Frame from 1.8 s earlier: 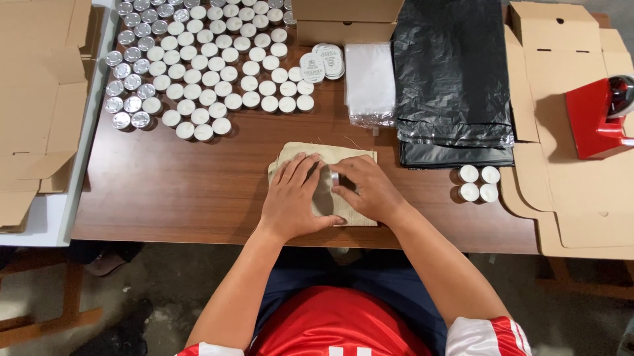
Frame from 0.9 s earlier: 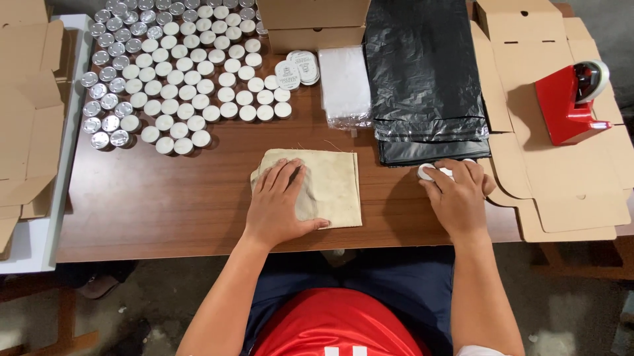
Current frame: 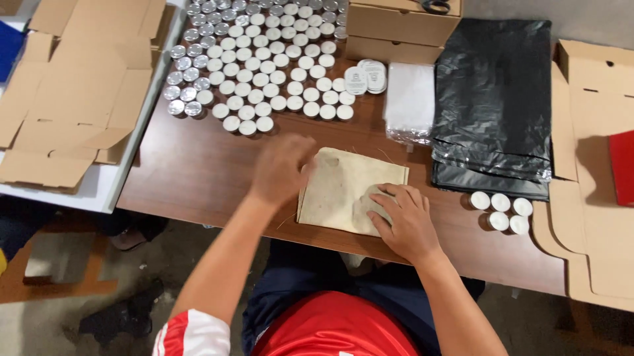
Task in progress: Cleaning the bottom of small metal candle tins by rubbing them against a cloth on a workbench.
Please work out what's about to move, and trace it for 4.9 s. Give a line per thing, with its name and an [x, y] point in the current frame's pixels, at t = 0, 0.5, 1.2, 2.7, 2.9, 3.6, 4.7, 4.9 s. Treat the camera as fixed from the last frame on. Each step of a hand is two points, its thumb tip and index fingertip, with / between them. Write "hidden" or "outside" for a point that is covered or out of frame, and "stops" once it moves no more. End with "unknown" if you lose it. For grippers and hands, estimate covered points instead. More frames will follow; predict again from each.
white tealight candle in metal tin: [265, 124] [269, 135] [362, 198] [368, 210] [368, 202] [378, 191] stops
left hand: [316, 160]/[314, 144] [274, 144]/[267, 138] [361, 213]/[370, 183] [361, 233]/[351, 169] stops
right hand: [371, 212]/[373, 198] [369, 211]/[370, 199] [370, 216]/[378, 194] [363, 219]/[367, 205] [365, 211]/[367, 197] [374, 200]/[371, 186] [369, 197]/[371, 182] [369, 192]/[375, 183]

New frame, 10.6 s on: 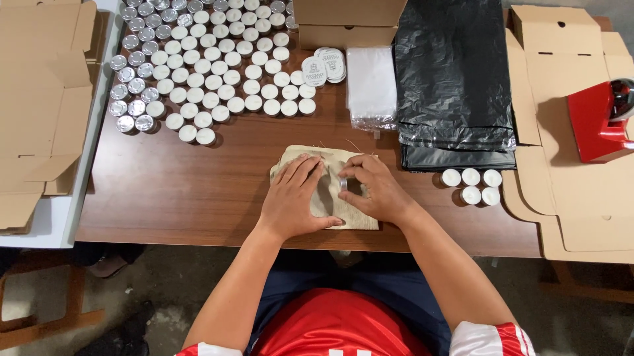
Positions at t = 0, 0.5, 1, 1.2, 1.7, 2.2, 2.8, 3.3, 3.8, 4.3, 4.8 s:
right hand: [340, 193]/[342, 177] [337, 189]/[341, 167] [344, 181]/[341, 171] [340, 187]/[342, 169] [344, 179]/[340, 169] [343, 184]/[341, 169] [340, 192]/[342, 182] [341, 197]/[343, 181] [340, 190]/[343, 170] [346, 178]/[341, 170] [338, 195]/[342, 182]

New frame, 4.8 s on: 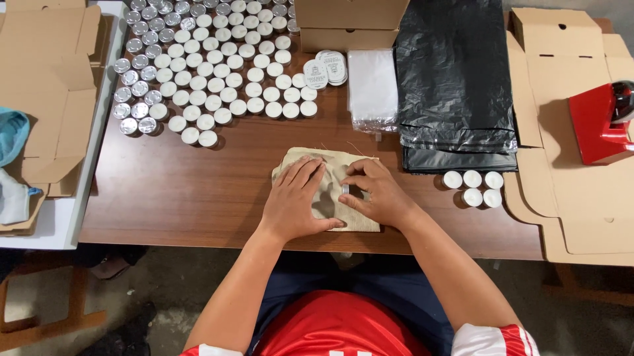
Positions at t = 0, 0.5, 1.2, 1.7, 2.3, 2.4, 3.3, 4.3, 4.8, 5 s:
white tealight candle in metal tin: [346, 189] [346, 191] [344, 191] [344, 182] [343, 188] [348, 181] [342, 196] [388, 183] [453, 204] [455, 198]
right hand: [339, 197]/[344, 184] [341, 201]/[345, 185] [337, 201]/[341, 185] [339, 190]/[342, 174] [334, 193]/[335, 182] [340, 188]/[342, 177] [333, 206]/[332, 190] [377, 190]/[378, 172] [448, 211]/[452, 211] [448, 207]/[453, 207]

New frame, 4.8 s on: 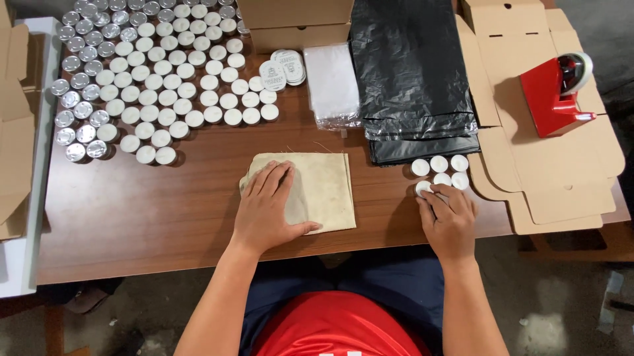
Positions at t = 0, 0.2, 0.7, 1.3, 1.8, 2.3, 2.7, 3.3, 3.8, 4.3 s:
white tealight candle in metal tin: [165, 155] [165, 155] [165, 155] [163, 156] [182, 168] [306, 196] [307, 195] [311, 192] [308, 195] [306, 194]
left hand: [317, 228]/[292, 171] [318, 228]/[293, 170] [315, 229]/[294, 170] [196, 163]/[180, 146] [194, 168]/[185, 162] [313, 205]/[311, 186] [316, 221]/[290, 170] [323, 227]/[289, 168] [319, 225]/[290, 168] [317, 226]/[289, 168]
right hand: [419, 197]/[423, 196] [420, 193]/[424, 192] [325, 204]/[324, 184] [320, 204]/[320, 187] [318, 204]/[319, 187] [331, 203]/[321, 184] [318, 203]/[320, 176] [309, 201]/[303, 187] [305, 205]/[297, 190] [302, 206]/[297, 190]

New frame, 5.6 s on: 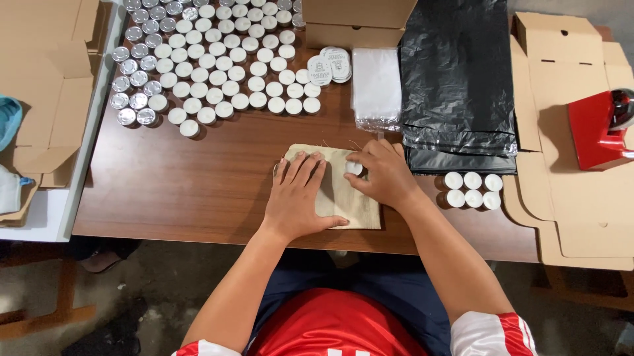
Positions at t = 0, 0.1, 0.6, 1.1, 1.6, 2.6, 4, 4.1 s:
white tealight candle in metal tin: [354, 167] [351, 174] [355, 167] [346, 171] [345, 169] [342, 165] [343, 170] [340, 170]
right hand: [349, 174]/[350, 160] [344, 185]/[345, 166] [349, 175]/[348, 158] [345, 177]/[347, 162] [343, 175]/[344, 161] [341, 173]/[344, 155] [340, 172]/[343, 162] [332, 183]/[342, 161]

